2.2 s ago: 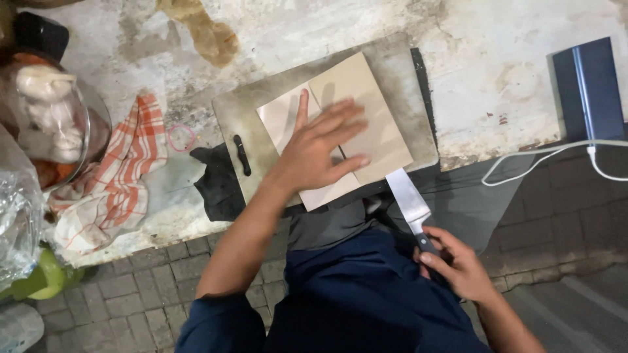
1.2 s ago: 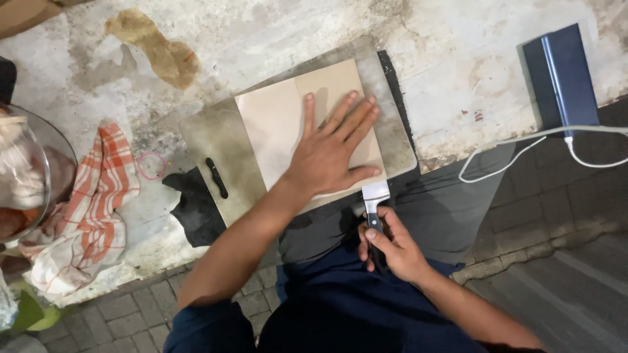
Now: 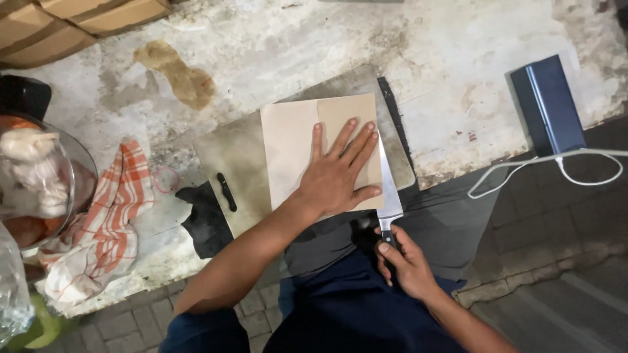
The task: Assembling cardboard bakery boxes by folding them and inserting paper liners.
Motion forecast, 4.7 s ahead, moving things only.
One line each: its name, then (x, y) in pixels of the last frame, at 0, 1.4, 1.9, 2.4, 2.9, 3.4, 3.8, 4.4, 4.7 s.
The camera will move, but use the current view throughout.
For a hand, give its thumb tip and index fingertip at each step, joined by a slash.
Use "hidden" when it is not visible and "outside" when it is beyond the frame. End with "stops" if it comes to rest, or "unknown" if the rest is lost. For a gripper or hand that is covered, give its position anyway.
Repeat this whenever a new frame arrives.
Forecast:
chef's knife with black handle: (389, 196) (388, 178) (434, 152) (405, 146) (352, 189) stops
cardboard bakery box: hidden hidden outside outside outside outside (307, 116) (281, 133) (275, 149)
beige paper liner: (348, 118) (354, 184) (354, 177) (334, 139) (250, 93) (269, 179) (150, 117) (321, 167) (315, 176)
beige paper sheet: (289, 147) (284, 136) (274, 166) (263, 234) stops
left hand: (384, 190)/(377, 134) (380, 152)/(377, 103) (372, 146)/(355, 91) (291, 102)/(300, 96) (201, 138)/(214, 143) (224, 205)/(228, 205) (159, 202)/(151, 209) (279, 207)/(282, 207) (281, 213)/(288, 210)
right hand: (381, 244)/(376, 231) (378, 224)/(373, 214) (430, 203)/(438, 176) (446, 164)/(450, 134) (435, 118)/(457, 79) (410, 2)/outside (369, 158)/(359, 156) (364, 197)/(359, 189) (347, 203)/(343, 166)

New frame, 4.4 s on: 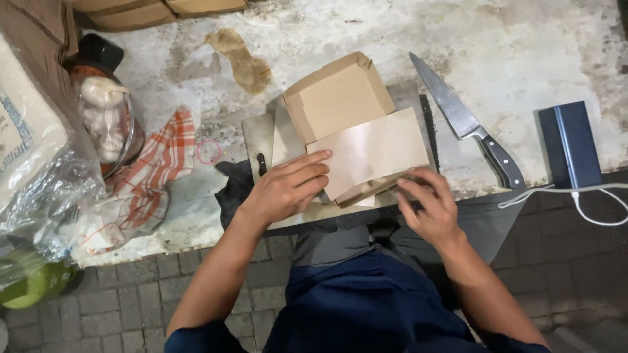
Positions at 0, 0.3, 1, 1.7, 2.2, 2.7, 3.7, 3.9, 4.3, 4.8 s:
cardboard bakery box: (345, 113) (343, 122) (345, 125) (344, 130) (350, 134) (370, 160) (351, 99) (331, 7) outside outside
beige paper liner: (371, 152) (361, 161) (353, 166) (359, 166) (359, 166) hidden hidden hidden hidden hidden
left hand: (325, 181)/(328, 182) (324, 189)/(332, 186) (355, 217)/(328, 194) (329, 154)/(279, 123) (310, 154)/(289, 116) (346, 215)/(348, 175) (353, 130)/(355, 105) (325, 33)/(334, 11) outside outside
right hand: (399, 191)/(398, 180) (387, 188)/(388, 157) (374, 186)/(388, 154) (381, 183)/(391, 153) (392, 192)/(421, 144) (404, 182)/(447, 141) (385, 118)/(399, 105) (398, 50)/(393, 39) (367, 55)/(365, 56) (358, 61)/(361, 67)

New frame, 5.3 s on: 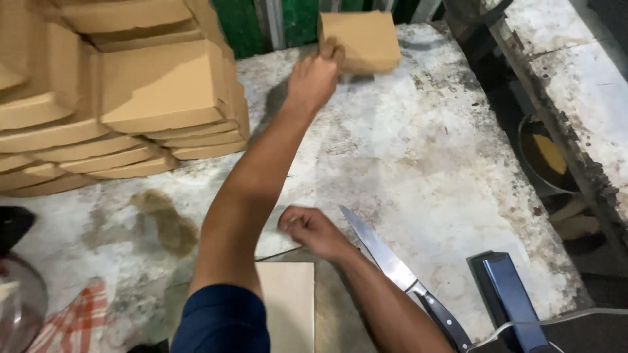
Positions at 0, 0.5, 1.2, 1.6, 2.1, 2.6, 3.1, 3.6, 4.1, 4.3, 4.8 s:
cardboard bakery box: (359, 41) (313, 219) (268, 208) (249, 200) (221, 271) stops
beige paper sheet: (287, 304) (287, 304) (287, 304) (287, 304) (268, 301) (301, 293) (294, 294) (290, 318) stops
left hand: (323, 71)/(338, 52) (283, 249)/(282, 230) (184, 167)/(188, 161) (158, 180)/(161, 154) (217, 302)/(196, 264) (219, 320)/(221, 313) (209, 325)/(204, 315) (228, 335)/(211, 317) (205, 338)/(206, 321) outside/(213, 347) outside/(212, 348)
right hand: (287, 227)/(283, 230) (327, 212)/(333, 172) (359, 232)/(337, 174) (304, 223)/(307, 201) (314, 250)/(316, 239) (339, 341)/(362, 300) (337, 328)/(348, 297) outside outside outside outside

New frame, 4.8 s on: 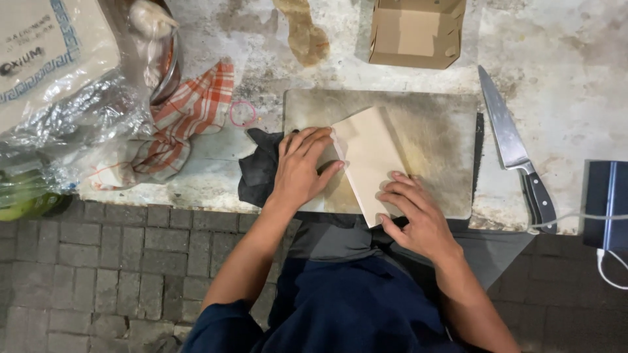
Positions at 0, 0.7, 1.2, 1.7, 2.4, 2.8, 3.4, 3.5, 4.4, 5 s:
chef's knife with black handle: (515, 153) (515, 153) (515, 153) (515, 153) (515, 153) (515, 153) (509, 158) (505, 174) (423, 265) (401, 235)
beige paper sheet: (369, 165) (368, 164) (375, 174) (375, 171) (375, 176) (382, 179) (371, 158) (369, 160) (372, 165) (378, 174)
left hand: (343, 163)/(334, 139) (347, 165)/(327, 129) (364, 180)/(377, 149) (367, 176)/(391, 142) (379, 180)/(394, 142) (381, 183)/(393, 133) (375, 238)/(389, 198) (374, 228)/(380, 206) (384, 235)/(384, 225) (417, 200)/(397, 146)
right hand: (377, 214)/(379, 197) (372, 219)/(378, 199) (369, 220)/(376, 200) (368, 224)/(377, 202) (389, 206)/(399, 167) (420, 250)/(425, 213) (523, 201)/(535, 184) (513, 220)/(516, 205) (435, 311)/(432, 290) (399, 260)/(395, 244)

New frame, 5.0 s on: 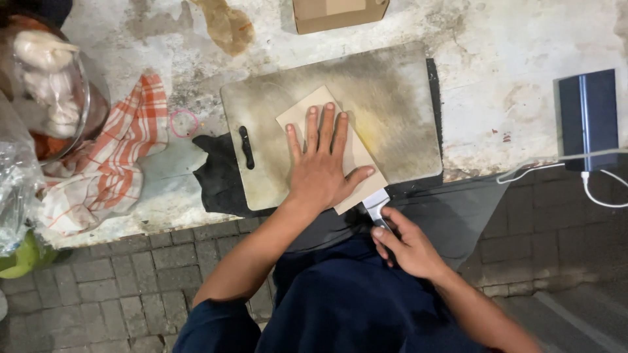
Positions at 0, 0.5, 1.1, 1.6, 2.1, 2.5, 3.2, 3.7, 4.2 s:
chef's knife with black handle: (377, 204) (385, 200) (386, 189) (380, 187) (376, 164) (453, 135) (488, 78) outside outside
beige paper sheet: (334, 149) (336, 145) (336, 153) (346, 165) (348, 167) (342, 165) (337, 155) stops
beige paper liner: hidden hidden hidden hidden hidden hidden (339, 143) outside outside
left hand: (375, 167)/(343, 115) (376, 174)/(352, 117) (376, 182)/(354, 120) (366, 158)/(344, 103) (366, 161)/(345, 104) (363, 163)/(344, 105) (294, 104)/(300, 97) outside outside
right hand: (379, 230)/(373, 215) (390, 231)/(385, 218) (393, 227)/(386, 213) (376, 225)/(372, 217) (375, 216)/(367, 215) (429, 197)/(423, 183) (475, 124)/(491, 100) (463, 14)/outside outside

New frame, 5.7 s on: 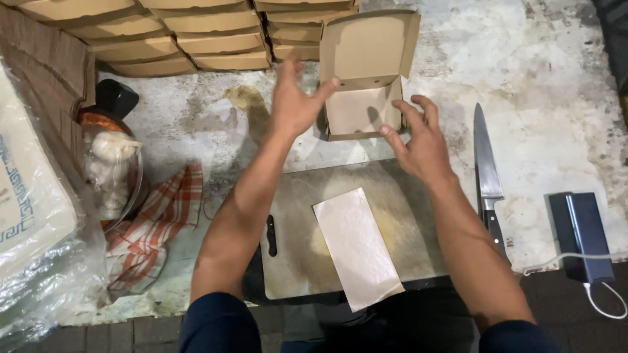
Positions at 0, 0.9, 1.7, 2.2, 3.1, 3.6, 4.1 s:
cardboard bakery box: (365, 78) (364, 115) (394, 58) hidden hidden outside outside
beige paper sheet: (357, 249) (357, 249) (357, 249) (355, 246) (375, 241) (369, 208) (375, 202)
left hand: (332, 83)/(306, 63) (347, 161)/(351, 132) (339, 182)/(328, 150) outside/(364, 299) (389, 300)/(371, 245) (346, 231)/(343, 207) (350, 228)/(346, 201)
right hand: (386, 127)/(397, 103) (400, 146)/(427, 102) (440, 81)/(449, 71) unknown

